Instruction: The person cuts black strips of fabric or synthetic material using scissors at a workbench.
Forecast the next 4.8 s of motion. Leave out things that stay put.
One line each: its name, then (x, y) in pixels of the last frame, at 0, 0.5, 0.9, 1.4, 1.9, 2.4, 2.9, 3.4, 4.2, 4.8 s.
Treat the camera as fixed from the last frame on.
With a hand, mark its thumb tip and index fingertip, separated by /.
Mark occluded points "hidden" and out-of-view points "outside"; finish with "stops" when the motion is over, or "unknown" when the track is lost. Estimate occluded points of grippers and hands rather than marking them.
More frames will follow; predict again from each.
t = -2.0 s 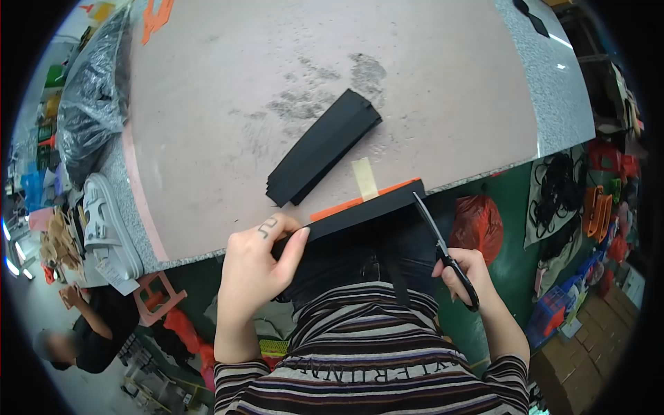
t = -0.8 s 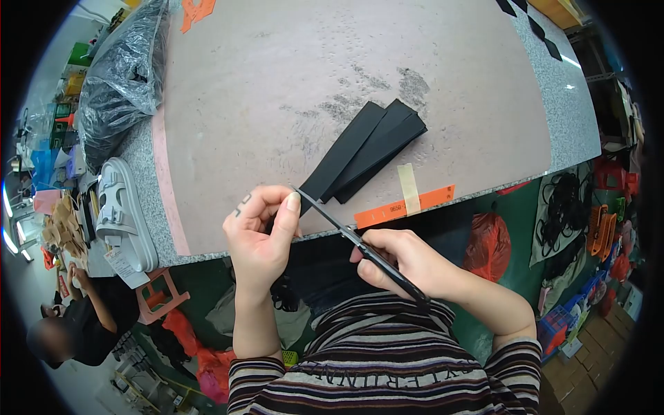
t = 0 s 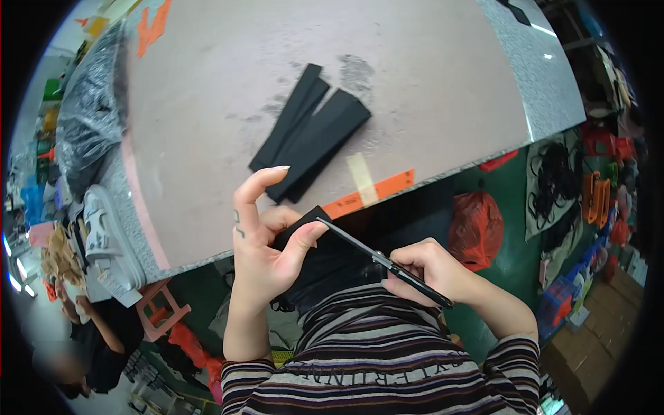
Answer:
black-handled scissors: (384, 261) (445, 238) (448, 237) (461, 223) (318, 238) (381, 259) (447, 242) (451, 238) (318, 237) (373, 259)
long black fabric straps: (306, 222) (350, 210) (351, 209) (312, 166) (263, 204) (302, 222) (354, 207) (353, 208) (269, 199) (281, 231)
left hand: (317, 221)/(273, 168) (297, 238)/(293, 234) (303, 227)/(296, 230) (259, 205)/(259, 208) (252, 205)/(256, 207) (315, 225)/(267, 172) (300, 229)/(295, 233) (302, 225)/(296, 230) (253, 206)/(255, 209) (282, 227)/(250, 183)
right hand: (389, 291)/(399, 282) (435, 261)/(446, 267) (438, 260)/(446, 265) (438, 257)/(437, 244) (314, 264)/(334, 258) (388, 286)/(394, 274) (436, 261)/(447, 266) (440, 256)/(455, 262) (315, 268)/(333, 261) (371, 283)/(380, 272)

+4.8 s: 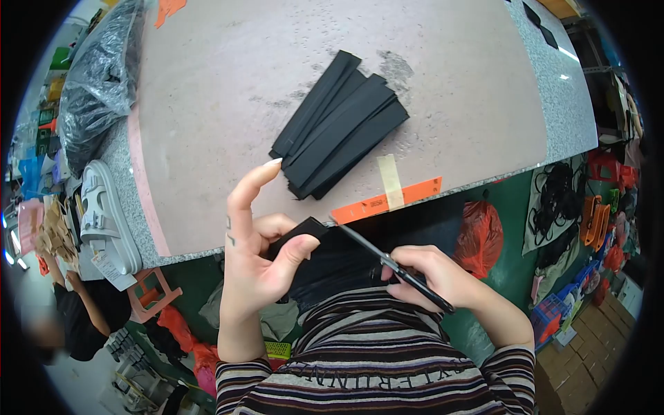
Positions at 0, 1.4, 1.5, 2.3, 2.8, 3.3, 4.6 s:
black-handled scissors: (392, 265) (467, 255) (475, 246) (377, 252) (462, 263) (462, 249) (341, 232)
long black fabric straps: (307, 230) (377, 205) (352, 171) (287, 223) (371, 234) (380, 211) (284, 207)
left hand: (309, 226)/(277, 174) (319, 218)/(315, 222) (283, 204)/(281, 208) (287, 222)/(269, 179) (306, 259)/(300, 254) (326, 229)/(318, 228) (276, 201)/(278, 202)
right hand: (389, 289)/(397, 278) (451, 275)/(457, 277) (448, 276)/(450, 265) (374, 280)/(382, 273) (452, 280)/(464, 283) (450, 269)/(459, 273) (338, 259)/(357, 260)

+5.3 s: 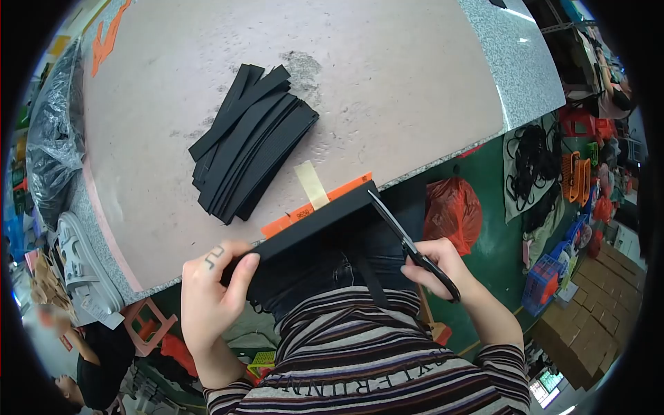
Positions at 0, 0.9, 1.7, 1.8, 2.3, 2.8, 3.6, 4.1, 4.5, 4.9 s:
black-handled scissors: (412, 249) (424, 236) (289, 250) (319, 262) (417, 261) (415, 241) (347, 252) (268, 253) (323, 273) (384, 270)
long black fabric straps: (306, 225) (262, 192) (206, 244) (206, 254) (306, 248) (308, 223) (207, 215) (205, 235) (93, 357) (260, 266)
left hand: (249, 254)/(246, 256) (209, 237)/(211, 239) (195, 237)/(194, 222) (209, 253)/(169, 209) (252, 281)/(247, 276) (260, 249)/(254, 248) (197, 226)/(199, 228) (198, 236)/(203, 239) unknown
right hand: (403, 270)/(416, 274) (399, 270)/(400, 258) (297, 277)/(309, 272) (320, 288)/(328, 281) (409, 280)/(423, 282) (405, 262)/(417, 266) (342, 285)/(350, 270) (268, 281)/(289, 276) (328, 297)/(349, 292) (382, 297)/(387, 290)

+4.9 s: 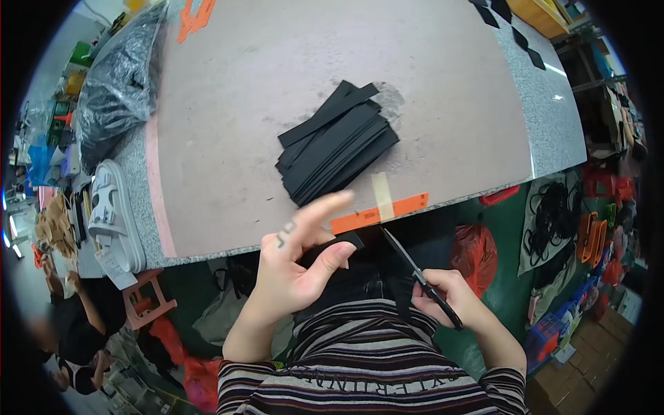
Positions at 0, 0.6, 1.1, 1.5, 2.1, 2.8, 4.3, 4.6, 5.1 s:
black-handled scissors: (421, 278) (441, 303) (442, 269) (445, 264) (449, 265) (335, 245) (444, 296) (453, 276) (446, 265)
long black fabric straps: (342, 242) (359, 273) (368, 230) (372, 223) (371, 218) (293, 209) (364, 260) (366, 247) (372, 223)
left hand: (347, 245)/(340, 199) (320, 292)/(311, 283) (312, 249)/(307, 246) (329, 232)/(324, 229) (325, 228)/(317, 232) (282, 205)/(284, 208) (335, 287)/(318, 266) (320, 286)/(314, 264) (330, 242)/(324, 238)
right hand: (416, 302)/(421, 297) (439, 312)/(448, 308) (435, 285)/(445, 290) (435, 281)/(442, 286) (438, 282)/(444, 286) (333, 272)/(352, 266) (440, 308)/(449, 300) (443, 289)/(454, 291) (436, 280)/(445, 285)

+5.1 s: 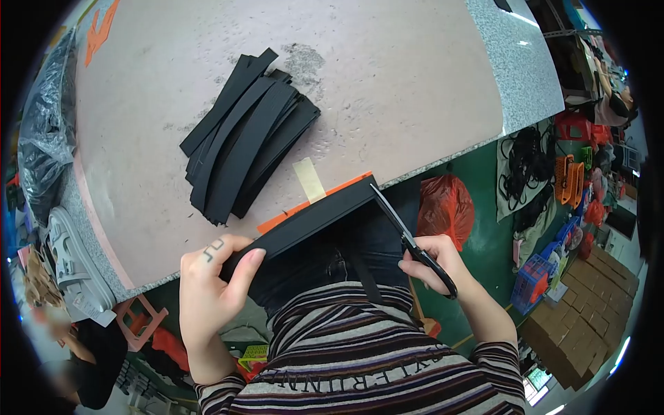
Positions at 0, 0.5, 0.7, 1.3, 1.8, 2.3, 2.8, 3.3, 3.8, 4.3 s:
black-handled scissors: (411, 244) (417, 240) (417, 240) (288, 258) (276, 252) (459, 57) (453, 56) stops
long black fabric straps: (306, 221) (304, 220) (305, 220) (204, 230) (192, 249) (105, 381) (102, 406) outside outside (154, 412)
left hand: (260, 254)/(252, 250) (251, 242)/(245, 246) (251, 239)/(245, 246) (191, 233)/(192, 235) (171, 245)/(178, 250) unknown
right hand: (401, 265)/(412, 269) (403, 263)/(411, 266) (404, 263)/(412, 267) (282, 300)/(301, 283) (271, 282)/(292, 282) (464, 93)/(472, 47) (230, 188)/(161, 156) unknown

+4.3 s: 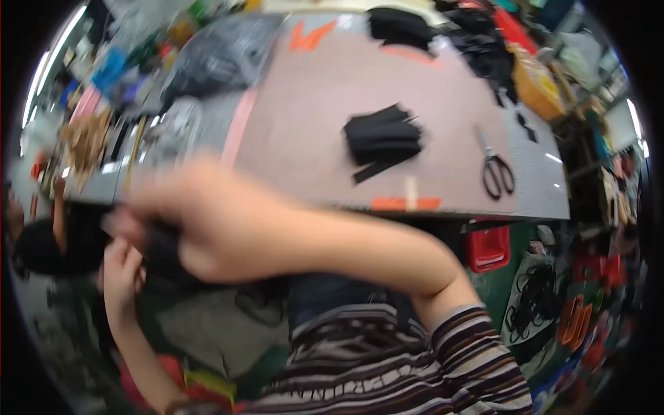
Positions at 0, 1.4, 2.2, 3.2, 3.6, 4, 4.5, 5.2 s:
black-handled scissors: (492, 162) (492, 162) (492, 162) (492, 162) (492, 162) (492, 162) (492, 162) (474, 216)
long black fabric straps: (166, 259) (173, 258) (217, 261) (194, 291) (178, 266) (180, 287) (317, 244) (402, 203)
left hand: (138, 245)/(140, 251) (83, 248)/(107, 242) (120, 265)/(131, 262) (151, 277)/(147, 283) (148, 271)/(149, 269) (115, 290)/(124, 267) (317, 234)/(317, 238) (404, 206)/(390, 164)
right hand: (142, 230)/(141, 229) (248, 259)/(243, 222) (280, 248)/(278, 231) (229, 256)/(221, 251) (189, 249)/(177, 236) (222, 278)/(178, 260) (499, 188)/(504, 178) (474, 236)/(480, 228)

